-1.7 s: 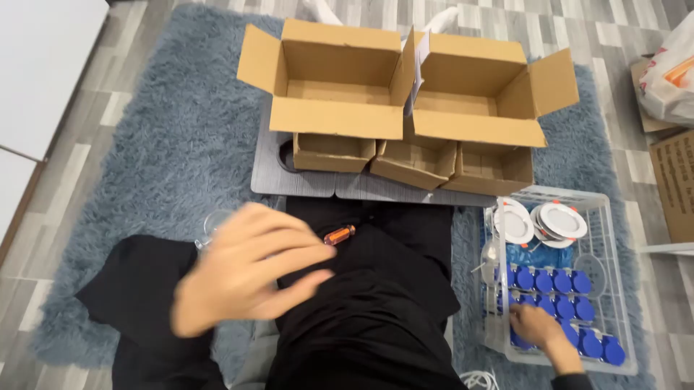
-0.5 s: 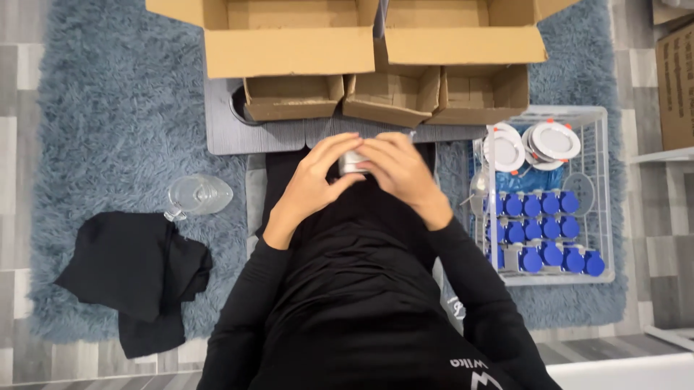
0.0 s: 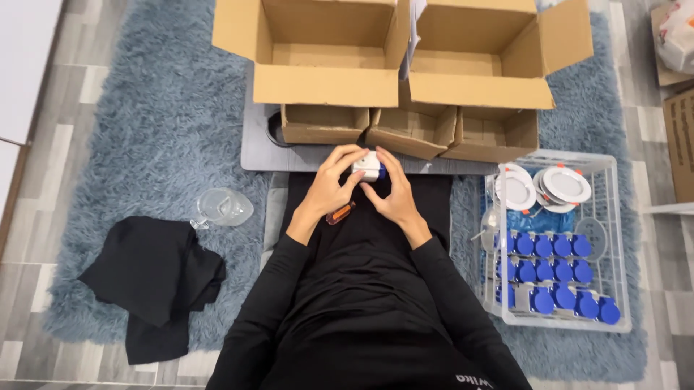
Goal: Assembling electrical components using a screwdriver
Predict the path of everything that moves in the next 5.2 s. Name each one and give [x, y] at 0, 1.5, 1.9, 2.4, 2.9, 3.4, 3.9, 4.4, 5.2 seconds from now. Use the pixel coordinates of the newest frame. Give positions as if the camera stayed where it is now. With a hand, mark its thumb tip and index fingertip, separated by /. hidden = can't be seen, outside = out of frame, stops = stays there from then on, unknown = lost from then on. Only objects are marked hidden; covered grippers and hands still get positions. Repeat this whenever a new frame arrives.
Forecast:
orange-handled screwdriver: [342, 212] [342, 212] [342, 212] [342, 212] [342, 212] [342, 218] [373, 240] [414, 221] [453, 199]
small white cap: [363, 164] [362, 165] [360, 164] [362, 166] [404, 127] [425, 122] stops
left hand: [364, 171]/[368, 152] [367, 174]/[371, 162] [373, 168]/[361, 161] [370, 169]/[376, 158] [409, 133]/[397, 131] [334, 237]/[341, 217] [375, 247]/[377, 230] [366, 219]/[368, 215] [378, 183]/[378, 166]
right hand: [361, 182]/[377, 152] [362, 183]/[377, 156] [363, 183]/[378, 157] [365, 183]/[381, 157] [365, 190]/[378, 163] [361, 184]/[377, 156] [359, 244]/[362, 217] [425, 225]/[431, 202] [478, 197]/[476, 193]

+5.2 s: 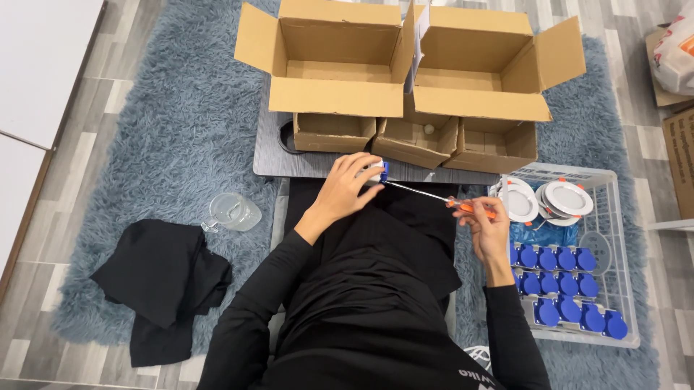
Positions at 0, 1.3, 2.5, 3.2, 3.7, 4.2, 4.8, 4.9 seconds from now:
right hand: [480, 202]/[478, 198] [477, 204]/[476, 201] [476, 197]/[474, 195] [462, 205]/[459, 193] [470, 198]/[456, 196] [470, 196]/[456, 202] [468, 200]/[464, 195] [466, 204]/[466, 195]

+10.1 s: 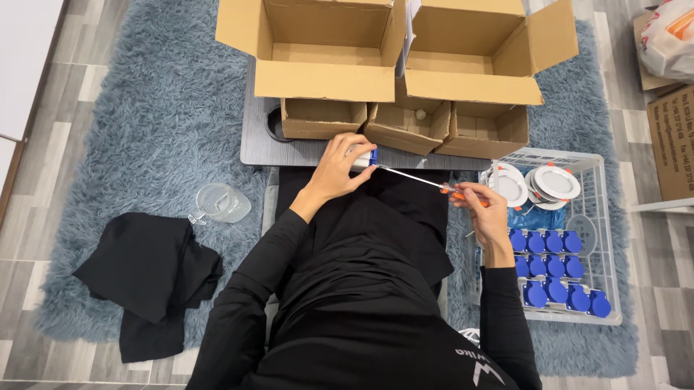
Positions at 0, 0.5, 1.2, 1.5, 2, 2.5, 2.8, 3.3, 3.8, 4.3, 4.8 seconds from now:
left hand: [374, 166]/[376, 144] [364, 149]/[367, 146] [370, 165]/[369, 147] [365, 170]/[370, 141] [357, 177]/[372, 154] [356, 176]/[369, 162] [367, 181]/[369, 164] [370, 168]/[368, 164] [371, 166]/[369, 158] stops
right hand: [468, 189]/[462, 184] [476, 187]/[469, 181] [468, 188]/[464, 175] [472, 183]/[468, 174] [471, 181]/[466, 177] [467, 183]/[462, 179] [466, 183]/[461, 179] [463, 183]/[455, 182] [450, 193]/[451, 182] stops

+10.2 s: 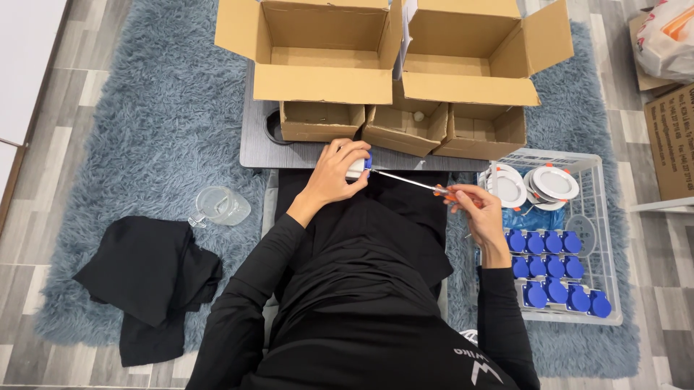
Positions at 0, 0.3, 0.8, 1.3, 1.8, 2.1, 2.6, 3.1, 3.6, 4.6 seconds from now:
left hand: [367, 172]/[370, 156] [369, 167]/[376, 160] [362, 148]/[363, 146] [329, 115]/[325, 117] [367, 172]/[363, 142] [367, 173]/[364, 143] [367, 175]/[368, 149] [362, 177]/[366, 160] [364, 169]/[363, 164] [364, 169]/[366, 162]
right hand: [458, 192]/[454, 186] [462, 192]/[457, 185] [471, 191]/[464, 182] [473, 189]/[466, 180] [468, 189]/[463, 177] [471, 184]/[465, 175] [475, 183]/[467, 178] [472, 186]/[464, 181] [468, 186]/[460, 182] [449, 195]/[450, 184]

